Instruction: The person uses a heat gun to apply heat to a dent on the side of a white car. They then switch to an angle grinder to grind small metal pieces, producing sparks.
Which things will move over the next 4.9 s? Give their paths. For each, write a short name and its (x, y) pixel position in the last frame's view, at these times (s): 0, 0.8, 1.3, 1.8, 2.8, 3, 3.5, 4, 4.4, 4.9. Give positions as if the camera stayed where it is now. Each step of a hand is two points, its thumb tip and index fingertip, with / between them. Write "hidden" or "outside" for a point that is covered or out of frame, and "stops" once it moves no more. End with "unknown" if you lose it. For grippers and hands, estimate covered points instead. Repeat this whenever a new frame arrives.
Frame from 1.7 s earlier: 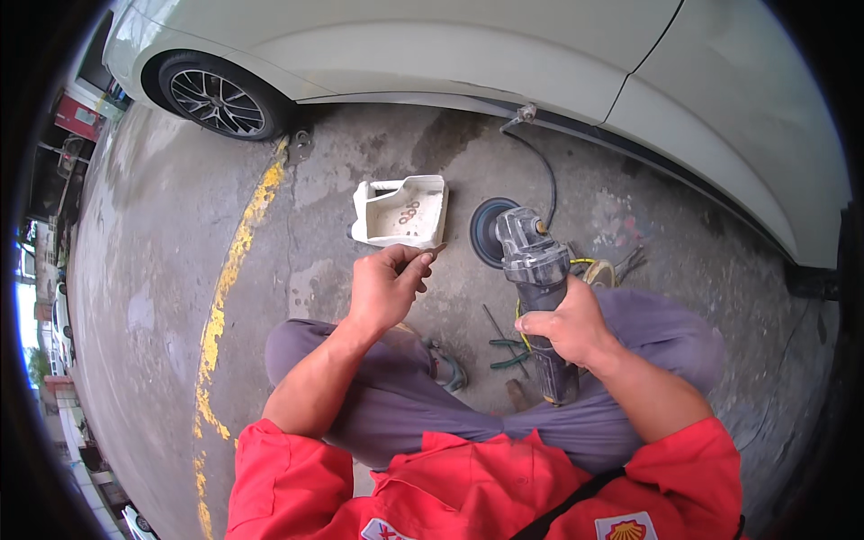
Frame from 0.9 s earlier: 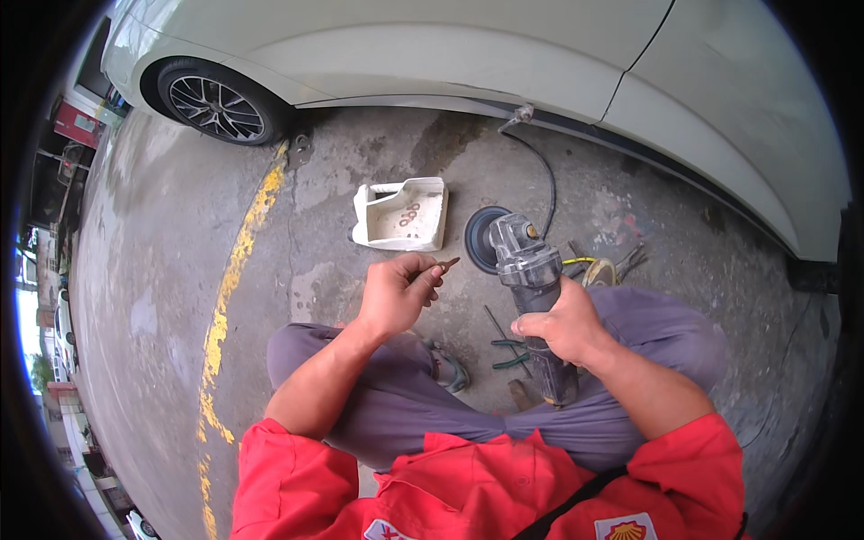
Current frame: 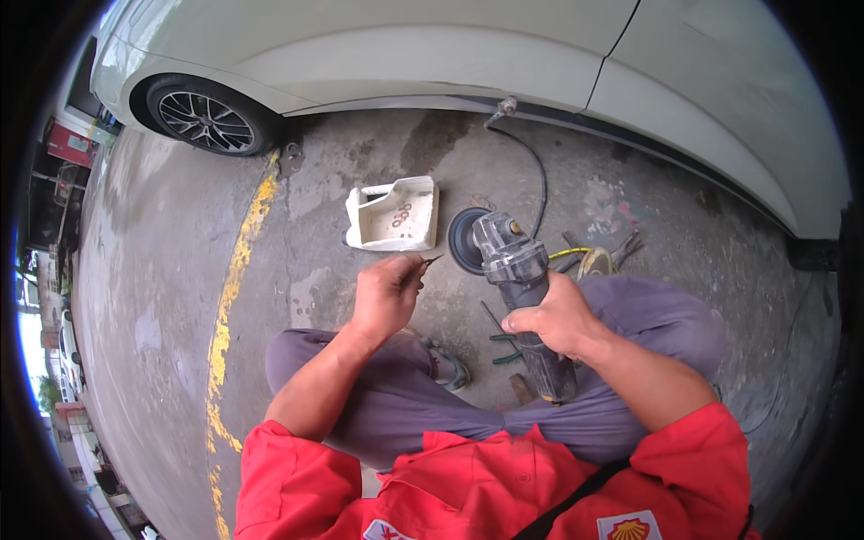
left hand: (419, 268)/(420, 263) (420, 261)/(424, 270) (426, 269)/(430, 276) (429, 273)/(433, 281) (424, 270)/(430, 271) (425, 266)/(432, 266) (411, 256)/(418, 255) stops

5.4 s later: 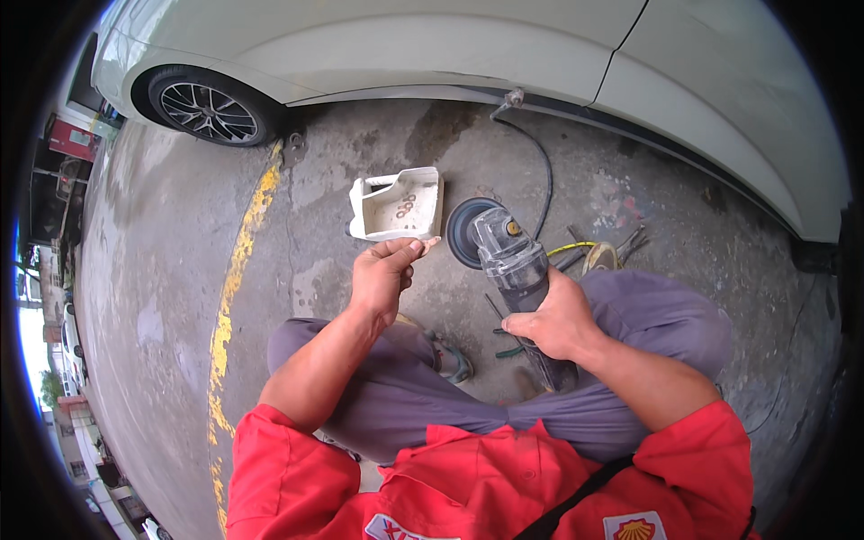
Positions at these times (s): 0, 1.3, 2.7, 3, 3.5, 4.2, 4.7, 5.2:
gray and black angle grinder: (520, 278) (610, 253) (534, 264) (531, 269) (531, 269) (541, 270) (535, 274) (534, 277)
small copper pull tab: hidden hidden (434, 243) (450, 251) stops
left hand: (419, 245)/(420, 247) (460, 223)/(457, 215) (428, 247)/(431, 256) (438, 248)/(442, 257) (440, 250)/(441, 260) (440, 250)/(441, 256) stops
right hand: (511, 320)/(524, 284) (590, 279)/(593, 269) (516, 312)/(525, 280) (516, 315)/(525, 283) (519, 317)/(525, 284) (522, 314)/(530, 287) (520, 320)/(523, 286) (521, 319)/(525, 296)

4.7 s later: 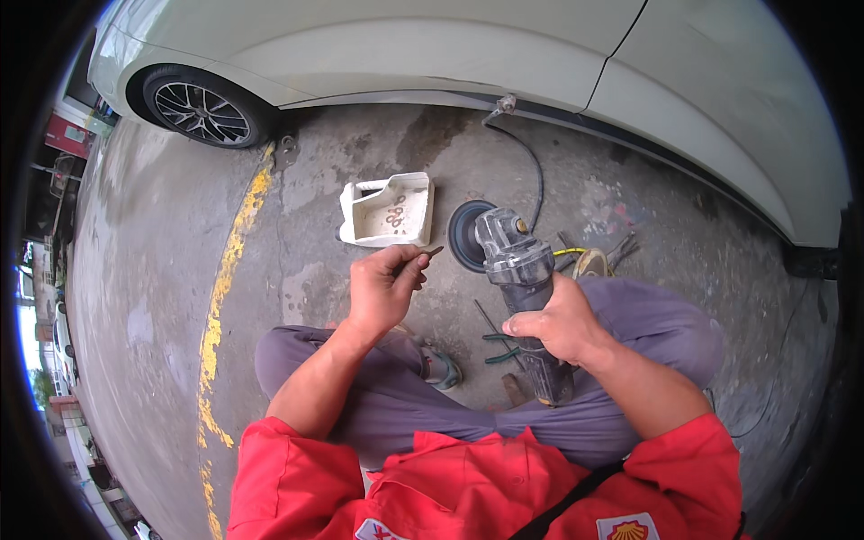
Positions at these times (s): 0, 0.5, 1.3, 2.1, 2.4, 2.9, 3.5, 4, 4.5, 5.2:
small copper pull tab: (435, 251) (436, 255) (436, 257) (433, 260) (429, 265) (429, 268) (431, 269) (437, 264) (431, 261) (430, 249)

